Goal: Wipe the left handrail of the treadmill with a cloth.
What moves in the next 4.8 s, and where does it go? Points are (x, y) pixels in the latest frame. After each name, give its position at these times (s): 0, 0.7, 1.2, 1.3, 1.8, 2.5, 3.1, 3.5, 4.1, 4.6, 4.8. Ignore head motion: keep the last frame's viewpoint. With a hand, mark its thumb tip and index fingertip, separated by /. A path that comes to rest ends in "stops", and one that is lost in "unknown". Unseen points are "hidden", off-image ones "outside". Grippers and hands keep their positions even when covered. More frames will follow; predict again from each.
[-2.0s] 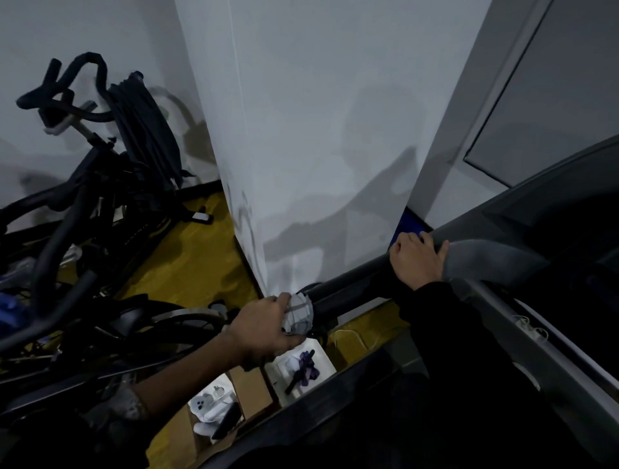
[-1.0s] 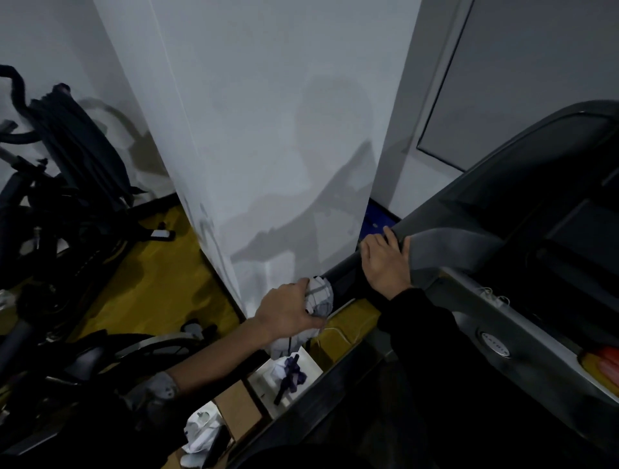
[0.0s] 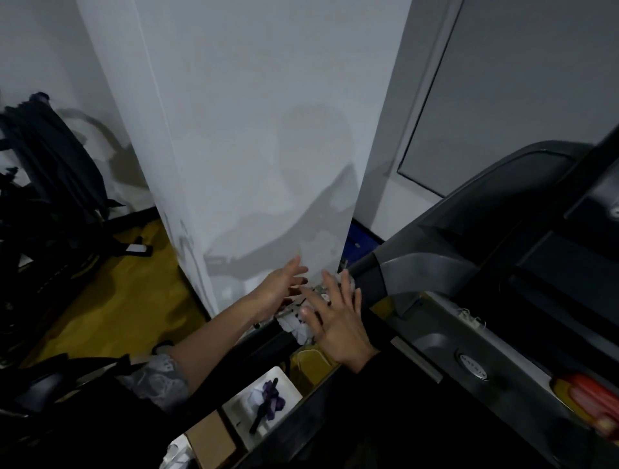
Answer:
white checked cloth: (308, 317) (378, 265) (421, 248) (403, 250) (430, 238) (427, 233) (422, 235) (383, 259) (388, 267) (395, 263) (353, 284)
left hand: (300, 255)/(310, 268) (339, 318)/(330, 285) (338, 320)/(331, 284) (338, 320)/(330, 283) (338, 318)/(331, 284) (338, 316)/(330, 283) (343, 315)/(331, 285) (342, 316)/(329, 283) (343, 317)/(328, 281) (320, 322)/(312, 291) (312, 272)/(312, 261)
right hand: (303, 305)/(300, 280) (355, 267)/(360, 246) (397, 248)/(404, 238) (378, 255)/(381, 249) (424, 245)/(440, 247) (425, 230)/(441, 229) (418, 234)/(429, 234) (361, 264)/(362, 248) (364, 254)/(371, 262) (362, 261)/(369, 265) (334, 296)/(348, 270)

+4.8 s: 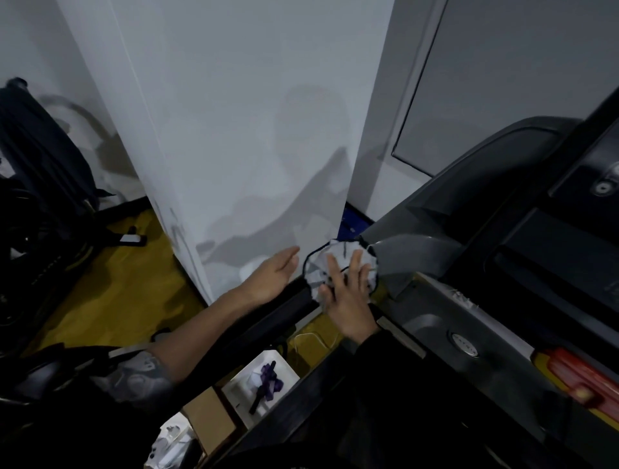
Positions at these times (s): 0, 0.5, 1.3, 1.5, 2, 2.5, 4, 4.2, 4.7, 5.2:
white checked cloth: (339, 266) (346, 269) (318, 288) (292, 309) (301, 299) (269, 326) (176, 387) (188, 375) (270, 322) (326, 286)
left hand: (298, 256)/(298, 245) (357, 269)/(335, 242) (328, 289)/(311, 258) (298, 321)/(290, 284) (311, 303)/(298, 265) (278, 327)/(264, 285) (183, 420)/(165, 367) (196, 407)/(179, 358) (278, 333)/(258, 297) (336, 291)/(317, 261)
right hand: (320, 279)/(334, 253) (395, 244)/(392, 226) (385, 254)/(386, 226) (383, 250)/(385, 226) (317, 263)/(312, 257) (313, 261)/(318, 264) (316, 259)/(321, 265) (314, 261)/(320, 267) (332, 260)/(326, 253) (376, 272)/(365, 255)

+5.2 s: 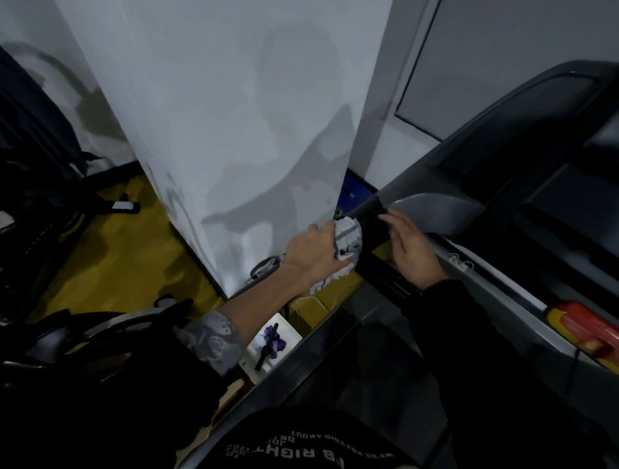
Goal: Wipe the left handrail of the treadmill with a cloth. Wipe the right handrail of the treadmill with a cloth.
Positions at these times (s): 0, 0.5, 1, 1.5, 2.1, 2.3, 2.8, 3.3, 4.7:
white checked cloth: (341, 248) (350, 230) (365, 229) (374, 259) (402, 287) (396, 280) (416, 293) (435, 306) (517, 376)
left hand: (352, 252)/(332, 222) (360, 192)/(371, 203) (353, 187)/(360, 193) (359, 198)/(359, 200) (374, 237)/(364, 196) (376, 237)/(365, 198) (382, 235)/(362, 201) (378, 243)/(365, 205) (378, 245)/(362, 206)
right hand: (393, 232)/(381, 216) (352, 220)/(361, 196) (341, 234)/(361, 207) (363, 258)/(385, 253) (381, 277)/(400, 287) (371, 268)/(389, 280) (391, 275)/(408, 288) (410, 289)/(426, 302) (475, 351)/(489, 362)

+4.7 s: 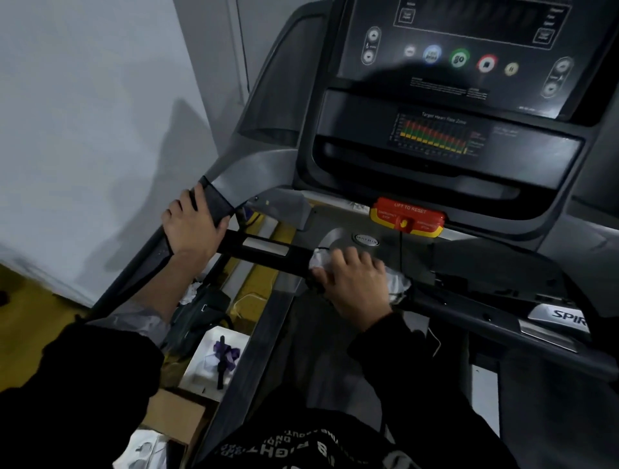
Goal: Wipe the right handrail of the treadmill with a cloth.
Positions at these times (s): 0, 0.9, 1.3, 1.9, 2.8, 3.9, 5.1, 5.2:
white checked cloth: (356, 273) (373, 276) (354, 268) (344, 271) (350, 272) (272, 253) (286, 254) (267, 252)
left hand: (225, 219)/(192, 189) (226, 221)/(194, 191) (225, 222)/(193, 193) (226, 223)/(194, 195) (224, 225)/(193, 194) (219, 205)/(198, 184) stops
right hand: (318, 269)/(339, 272) (338, 252)/(355, 256) (320, 252)/(337, 249) (308, 258)/(327, 274) (316, 269)/(324, 239) (248, 266)/(251, 236) (255, 272)/(269, 248) (239, 269)/(253, 243)

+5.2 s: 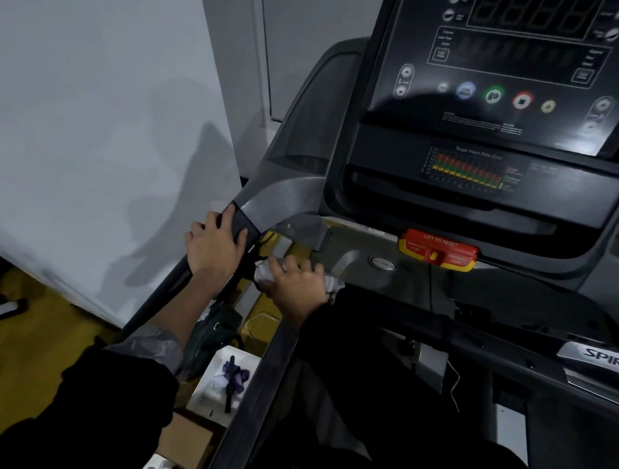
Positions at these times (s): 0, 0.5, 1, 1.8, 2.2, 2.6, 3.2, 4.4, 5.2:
white checked cloth: (292, 279) (329, 290) (436, 297) (522, 364) (508, 358) (538, 373) (570, 386) (616, 396) outside
left hand: (242, 231)/(225, 207) (246, 232)/(225, 214) (388, 276)/(380, 263) (429, 296)/(416, 307) (439, 300)/(408, 314) (447, 341)/(463, 308) (444, 338)/(462, 307) (520, 370)/(501, 331) (532, 373)/(504, 340)
right hand: (263, 296)/(278, 269) (302, 299)/(310, 283) (436, 294)/(428, 272) (512, 345)/(505, 343) (487, 332)/(487, 345) (525, 338)/(521, 344) (568, 354)/(565, 348) outside/(606, 376) outside

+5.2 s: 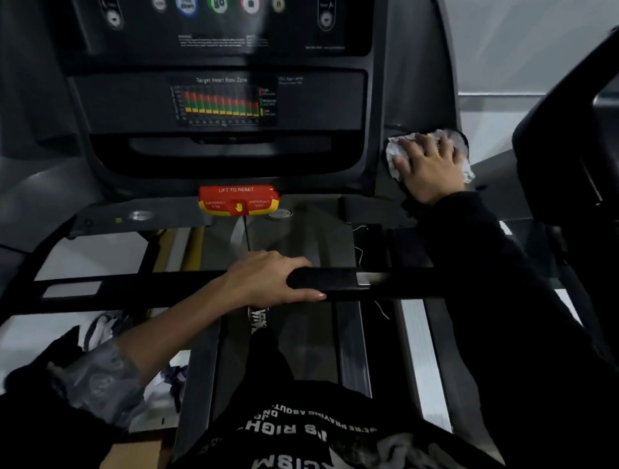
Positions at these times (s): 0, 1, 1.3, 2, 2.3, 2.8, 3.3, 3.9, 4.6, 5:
white checked cloth: (427, 157) (417, 129) (421, 131) (423, 136) (426, 141) (430, 151) (431, 140) (423, 136) (424, 166) (430, 170)
right hand: (397, 157)/(402, 141) (377, 141)/(382, 133) (377, 138)/(386, 128) (389, 139)/(385, 132) (393, 143)/(386, 133) (394, 152)/(388, 138) (396, 140)/(392, 129) (389, 138)/(383, 127) (392, 167)/(398, 142) (399, 172)/(408, 143)

